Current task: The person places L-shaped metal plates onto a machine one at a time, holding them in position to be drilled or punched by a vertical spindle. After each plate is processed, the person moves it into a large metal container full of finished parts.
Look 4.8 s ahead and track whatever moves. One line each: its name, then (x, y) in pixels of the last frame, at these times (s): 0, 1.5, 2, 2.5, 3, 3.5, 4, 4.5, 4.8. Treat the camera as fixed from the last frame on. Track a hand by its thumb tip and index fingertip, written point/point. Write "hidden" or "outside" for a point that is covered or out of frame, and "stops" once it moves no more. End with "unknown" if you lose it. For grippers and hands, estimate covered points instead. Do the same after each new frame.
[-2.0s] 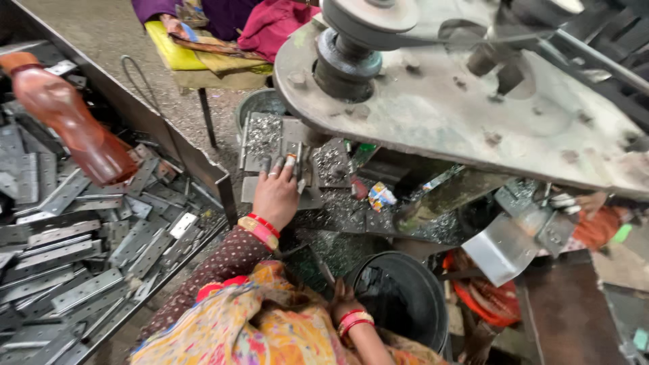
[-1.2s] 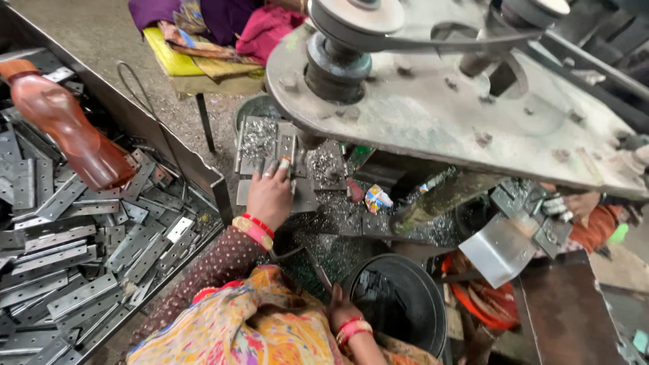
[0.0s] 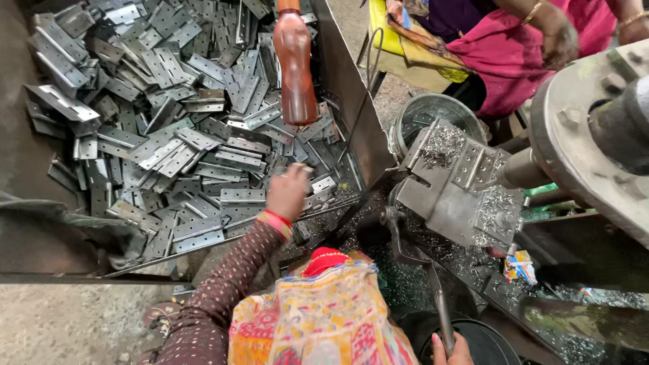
perforated steel hinge: (301, 176) (435, 174) (464, 225) (471, 201) (468, 198) (476, 193) (484, 187) (479, 181) (485, 174)
bent metal lever handle: (440, 304) (441, 313) (439, 311) (421, 303) (434, 302) (420, 299) (421, 303) (437, 307) (419, 299)
left hand: (297, 186)/(308, 169) (415, 194)/(418, 179) (451, 259)/(450, 228) (452, 225)/(452, 212) (450, 218)/(449, 212) (457, 224)/(455, 212) (463, 209)/(460, 205) (459, 204)/(459, 200) (465, 203)/(459, 200)
right hand: (434, 332)/(449, 327) (438, 340)/(450, 337) (436, 341)/(449, 337) (415, 332)/(438, 338) (422, 342)/(442, 347) (402, 330)/(427, 325) (413, 339)/(434, 331) (424, 342)/(448, 348) (409, 337)/(428, 327)

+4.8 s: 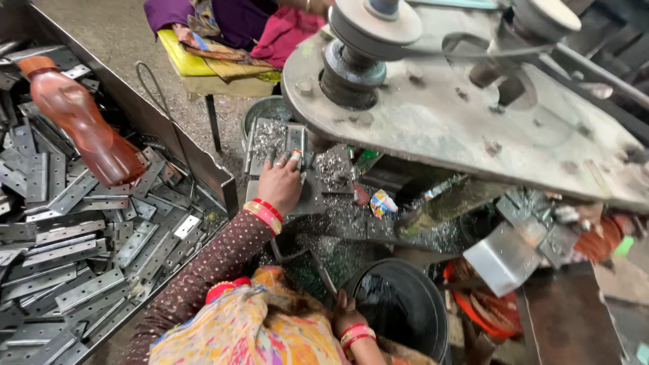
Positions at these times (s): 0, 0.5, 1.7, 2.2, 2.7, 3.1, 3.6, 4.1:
perforated steel hinge: (297, 148) (304, 204) (296, 178) (294, 174) (295, 175) (300, 174) (295, 167) (292, 155)
left hand: (296, 179)/(292, 179) (301, 230)/(298, 221) (300, 203)/(291, 190) (296, 198)/(288, 190) (293, 202)/(289, 193) (294, 200)/(290, 194) (293, 197)/(287, 194) (292, 189)/(288, 184)
right hand: (331, 309)/(342, 291) (342, 295)/(354, 289) (343, 298)/(355, 291) (340, 302)/(343, 297) (325, 307)/(340, 289) (341, 307)/(356, 298) (329, 307)/(336, 296) (326, 309)/(338, 294)

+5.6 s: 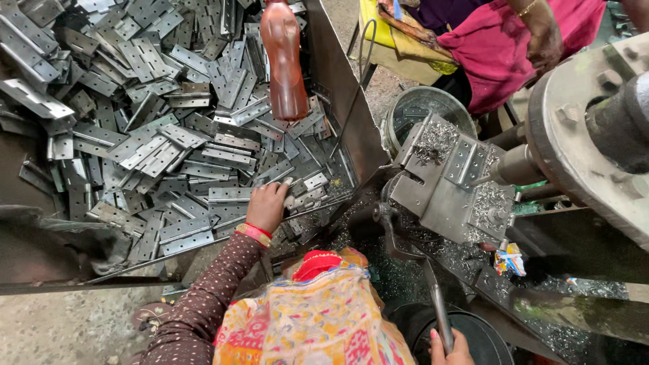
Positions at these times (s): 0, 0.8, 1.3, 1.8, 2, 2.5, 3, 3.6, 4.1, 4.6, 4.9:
perforated steel hinge: (276, 179) (278, 173) (406, 187) (446, 219) (442, 218) (454, 230) (464, 201) (462, 200) (467, 200) (474, 190) (474, 185)
bent metal lever handle: (437, 300) (441, 303) (442, 309) (442, 311) (442, 307) (439, 307) (425, 303) (422, 301) (422, 301) (411, 297) (437, 302)
left hand: (280, 196)/(286, 182) (286, 192)/(287, 171) (398, 199)/(410, 177) (416, 225)/(437, 212) (416, 213)/(433, 199) (434, 259)/(440, 233) (449, 223)/(451, 206) (446, 222)/(449, 204) (449, 221)/(451, 208) (450, 216)/(452, 206) (452, 209)/(452, 202)
right hand: (434, 330)/(446, 325) (438, 336)/(451, 331) (439, 338)/(451, 334) (436, 339)/(455, 333) (439, 341)/(457, 335) (434, 340)/(454, 334) (423, 350)/(435, 342) (415, 345)/(433, 341) (415, 342)/(431, 339) (403, 328)/(424, 324) (422, 338)/(447, 341)

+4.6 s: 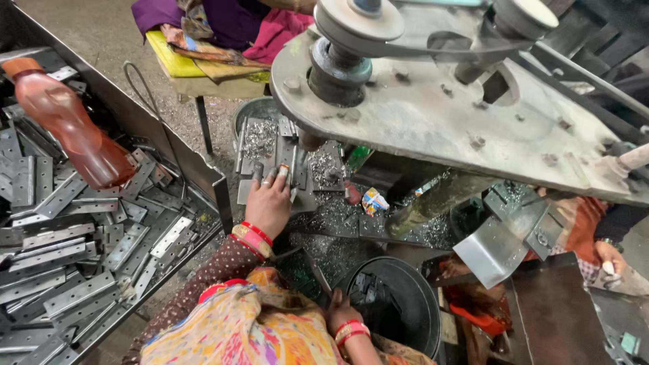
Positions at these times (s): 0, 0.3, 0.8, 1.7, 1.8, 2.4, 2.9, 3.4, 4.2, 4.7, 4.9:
perforated steel hinge: (293, 166) (292, 162) (292, 159) (292, 171) (301, 194) (283, 185) (292, 195) (291, 172) (292, 175) (288, 165) (290, 167)
bent metal lever handle: (318, 277) (332, 268) (322, 276) (330, 268) (331, 271) (331, 270) (329, 270) (322, 265) (317, 273) stops
left hand: (287, 196)/(286, 187) (287, 190)/(285, 184) (287, 193)/(285, 186) (292, 205)/(291, 202) (293, 228)/(295, 210) (291, 209)/(295, 195) (297, 223)/(284, 203) (296, 198)/(285, 181) (293, 197)/(287, 183) (289, 193)/(286, 180) (287, 196)/(283, 185)
right hand: (324, 307)/(339, 291) (334, 304)/(354, 293) (332, 318)/(345, 300) (337, 299)/(354, 293) (337, 296)/(354, 290) (339, 295)/(354, 292) (336, 293)/(349, 290) (341, 293)/(344, 291) (318, 308)/(337, 292) (319, 305)/(336, 291) (330, 299)/(334, 292)

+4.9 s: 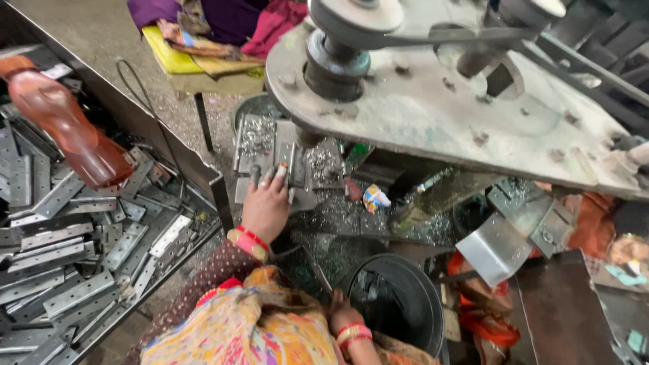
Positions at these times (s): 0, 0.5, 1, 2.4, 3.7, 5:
perforated steel hinge: (290, 167) (289, 155) (286, 148) (292, 150) stops
perforated steel hinge: hidden hidden hidden (70, 249) (283, 189) (293, 182)
bent metal lever handle: (317, 272) (317, 274) (327, 269) (341, 272) (336, 273) (325, 279)
left hand: (287, 196)/(283, 185) (286, 189)/(284, 182) (285, 186)/(284, 180) (45, 269)/(52, 250) (276, 220)/(266, 192) (293, 209)/(287, 197)
right hand: (331, 299)/(335, 291) (332, 300)/(339, 289) (333, 306)/(349, 293) (347, 293)/(356, 279) (346, 296)/(353, 284) (337, 312)/(344, 295)

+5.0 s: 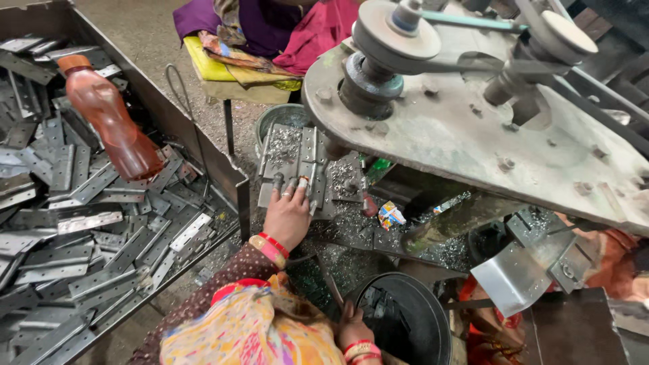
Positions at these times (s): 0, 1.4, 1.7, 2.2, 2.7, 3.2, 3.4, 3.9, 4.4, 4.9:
perforated steel hinge: (310, 184) (311, 163) (313, 167) (311, 167) (309, 155) (313, 156) (312, 154) (317, 185) (312, 198) (303, 195)
left hand: (309, 209)/(303, 198) (305, 191)/(305, 183) (305, 198)/(305, 192) (304, 202)/(303, 199) (306, 184)/(305, 186) (310, 186)/(307, 187) (309, 187)/(307, 186) (310, 223)/(308, 217) (313, 216)/(315, 209) (296, 218)/(297, 189)
right hand: (340, 318)/(348, 302) (340, 322)/(353, 309) (345, 317)/(363, 307) (335, 333)/(349, 313) (346, 320)/(352, 307) (344, 318)/(363, 311) (326, 312)/(342, 300) (346, 306)/(362, 300) stops

